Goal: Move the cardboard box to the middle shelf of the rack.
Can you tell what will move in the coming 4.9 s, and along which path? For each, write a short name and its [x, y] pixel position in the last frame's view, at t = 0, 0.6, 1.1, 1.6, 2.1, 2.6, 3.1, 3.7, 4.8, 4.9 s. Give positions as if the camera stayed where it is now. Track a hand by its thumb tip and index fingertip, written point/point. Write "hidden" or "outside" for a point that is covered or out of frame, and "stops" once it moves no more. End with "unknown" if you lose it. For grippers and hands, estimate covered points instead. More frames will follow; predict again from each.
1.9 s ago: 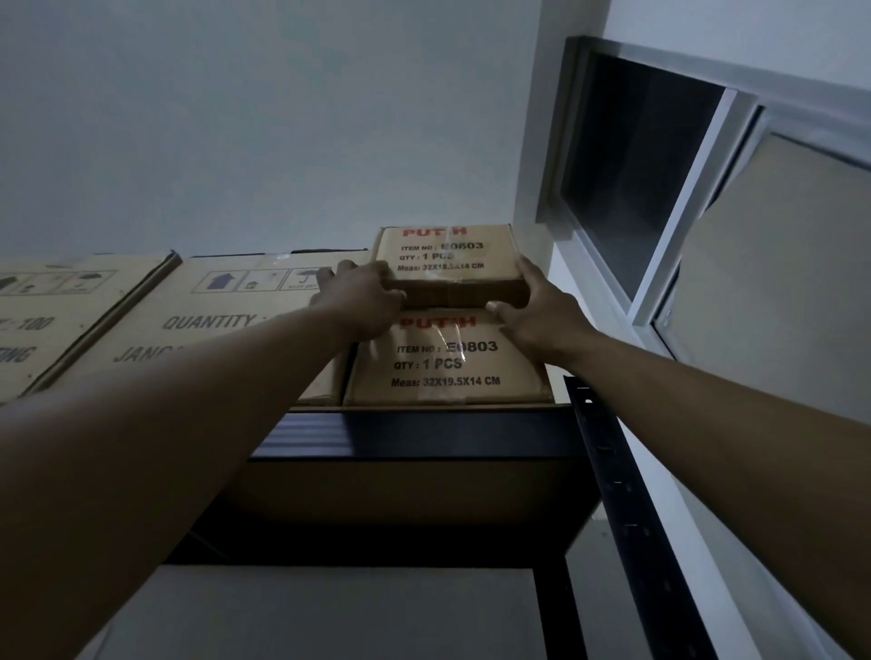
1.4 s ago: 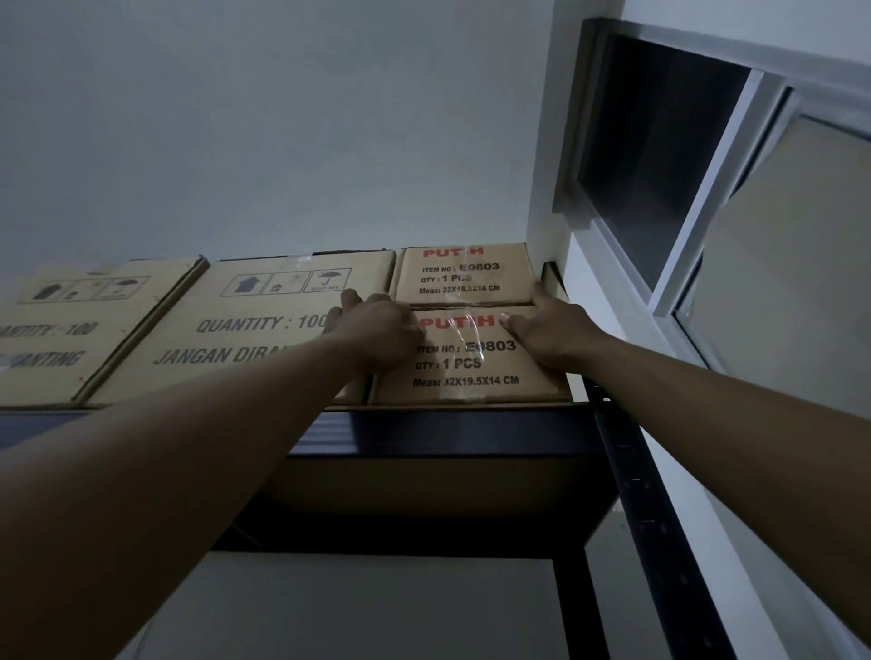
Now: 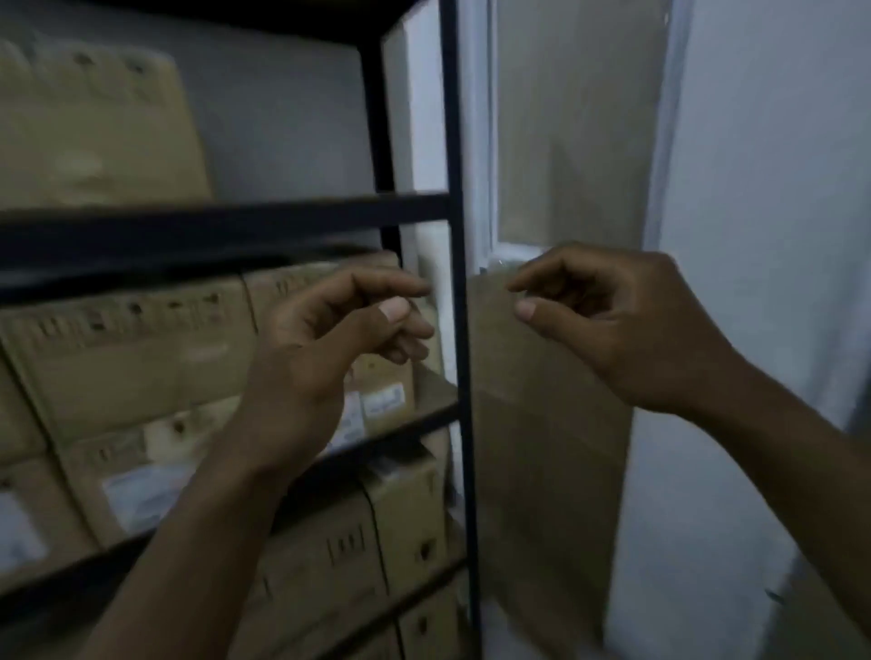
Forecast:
cream cardboard box with torn patch and handwriting: hidden hidden hidden hidden hidden hidden hidden hidden outside [678, 466]

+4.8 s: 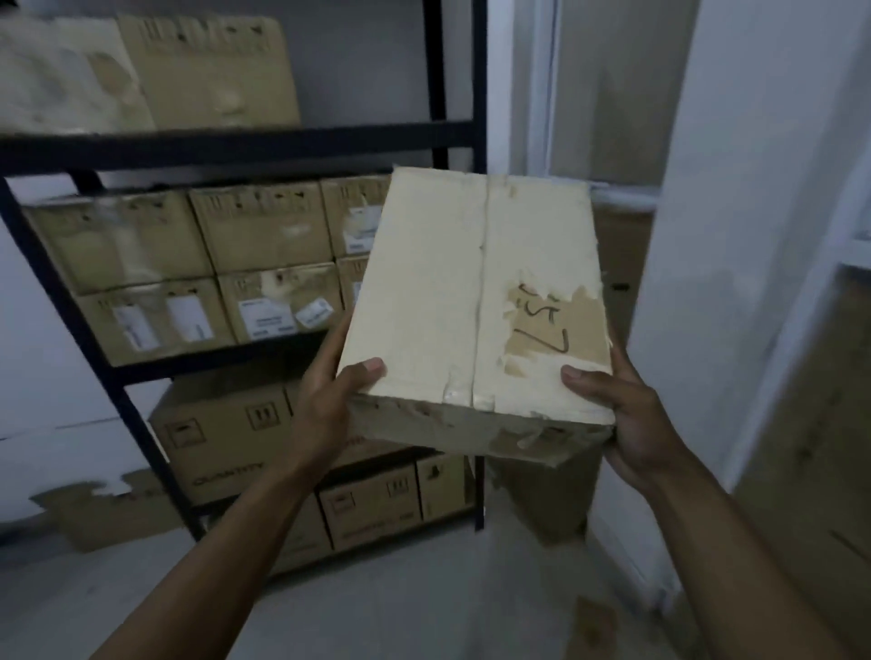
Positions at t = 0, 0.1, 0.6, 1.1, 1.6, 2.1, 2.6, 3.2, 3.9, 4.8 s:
cream cardboard box with torn patch and handwriting: [480, 310] [455, 248] [372, 67] [365, 59] [367, 76] stops
left hand: [377, 359]/[374, 300] [360, 298]/[353, 245] [309, 102]/[295, 52] [309, 76]/[278, 30] [316, 114]/[302, 89] [322, 137]/[302, 112] [322, 144]/[303, 114] [336, 184]/[323, 161] [379, 347]/[396, 341] [595, 626]/[599, 622]
right hand: [561, 374]/[568, 309] [531, 299]/[535, 248] [447, 69]/[444, 58] [412, 77]/[425, 22] [408, 98]/[414, 94] [410, 101]/[433, 87] [408, 103]/[432, 90] [400, 154]/[416, 127] [404, 361]/[417, 336] outside/[668, 657]

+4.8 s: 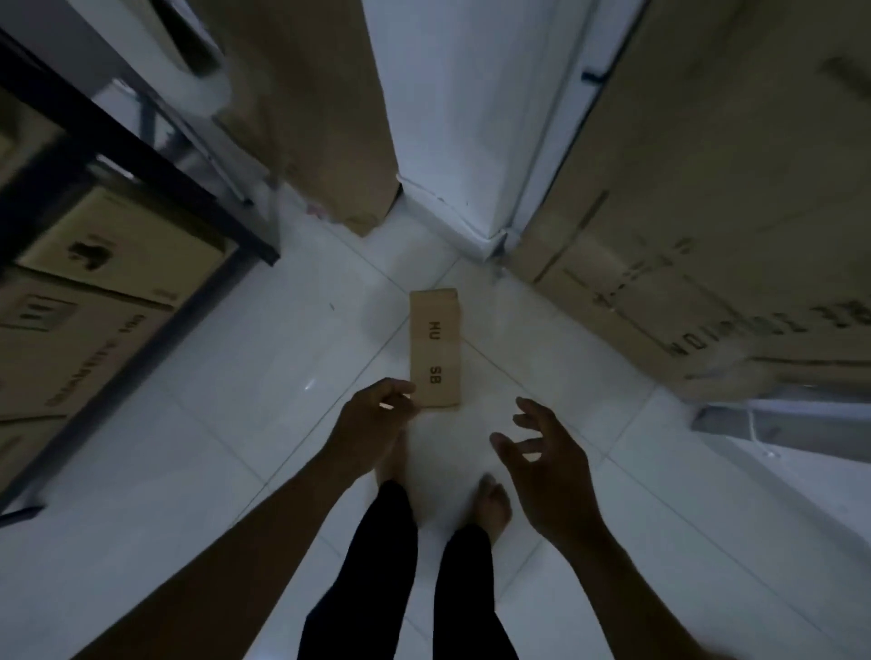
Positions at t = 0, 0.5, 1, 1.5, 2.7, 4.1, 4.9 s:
small brown box with clear tape and HUB-USB print: [435, 347] [433, 343] [429, 352] [216, 438] hidden hidden hidden
left hand: [412, 407]/[417, 393] [463, 370]/[416, 340] [419, 372]/[383, 347] outside/[190, 472] unknown
right hand: [494, 434]/[517, 395] [442, 406]/[466, 380] [458, 408]/[497, 372] [345, 539]/[353, 415] unknown

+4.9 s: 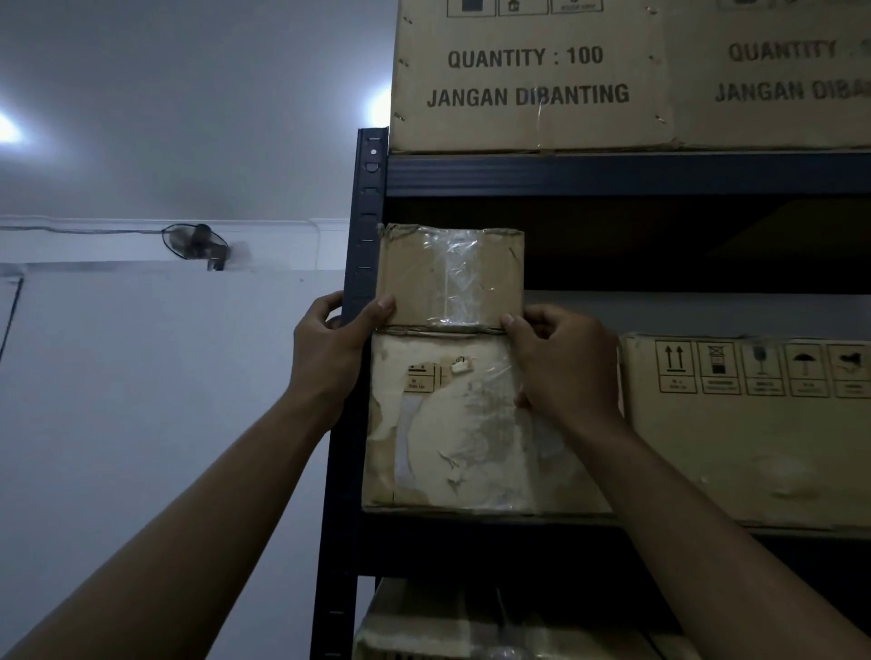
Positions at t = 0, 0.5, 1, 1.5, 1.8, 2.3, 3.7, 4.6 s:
left hand: [385, 299]/[357, 290] [377, 371]/[353, 342] [427, 655]/[429, 619] unknown
right hand: [510, 311]/[510, 312] [493, 384]/[529, 330] outside/[602, 566] unknown

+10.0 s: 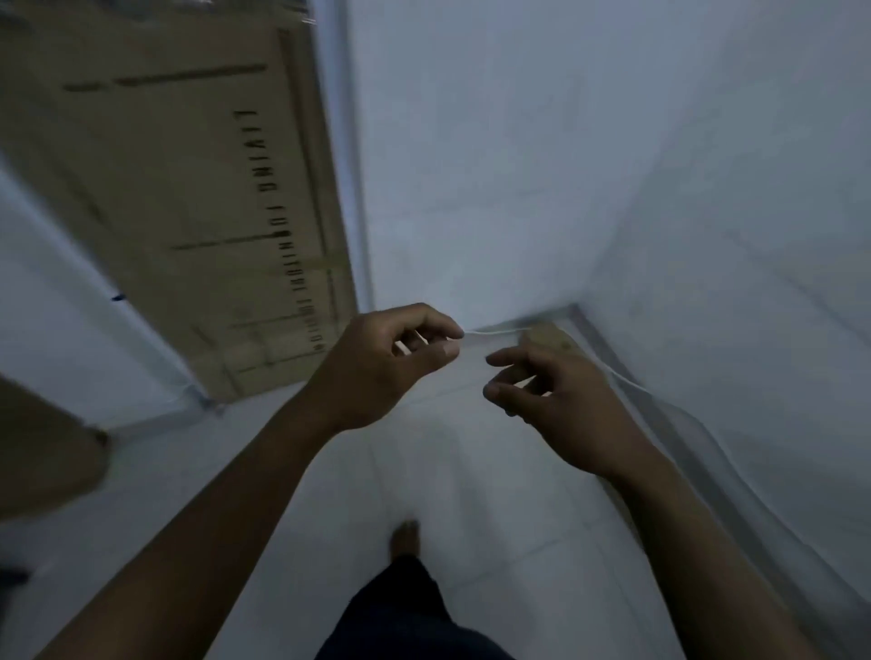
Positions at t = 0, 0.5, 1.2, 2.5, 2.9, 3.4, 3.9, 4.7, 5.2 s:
small worn brown box with taped seam: hidden [646, 497] [646, 497] [591, 368] [457, 298] [153, 273] outside hidden hidden
left hand: [454, 344]/[461, 338] [657, 338]/[662, 338] [622, 462]/[628, 464] [587, 364]/[576, 360] [451, 311]/[423, 288] [130, 300]/[39, 289] unknown
right hand: [485, 387]/[485, 363] [721, 361]/[728, 341] [674, 475]/[687, 475] [624, 353]/[617, 338] [502, 271]/[476, 259] [201, 230]/[163, 207] outside unknown

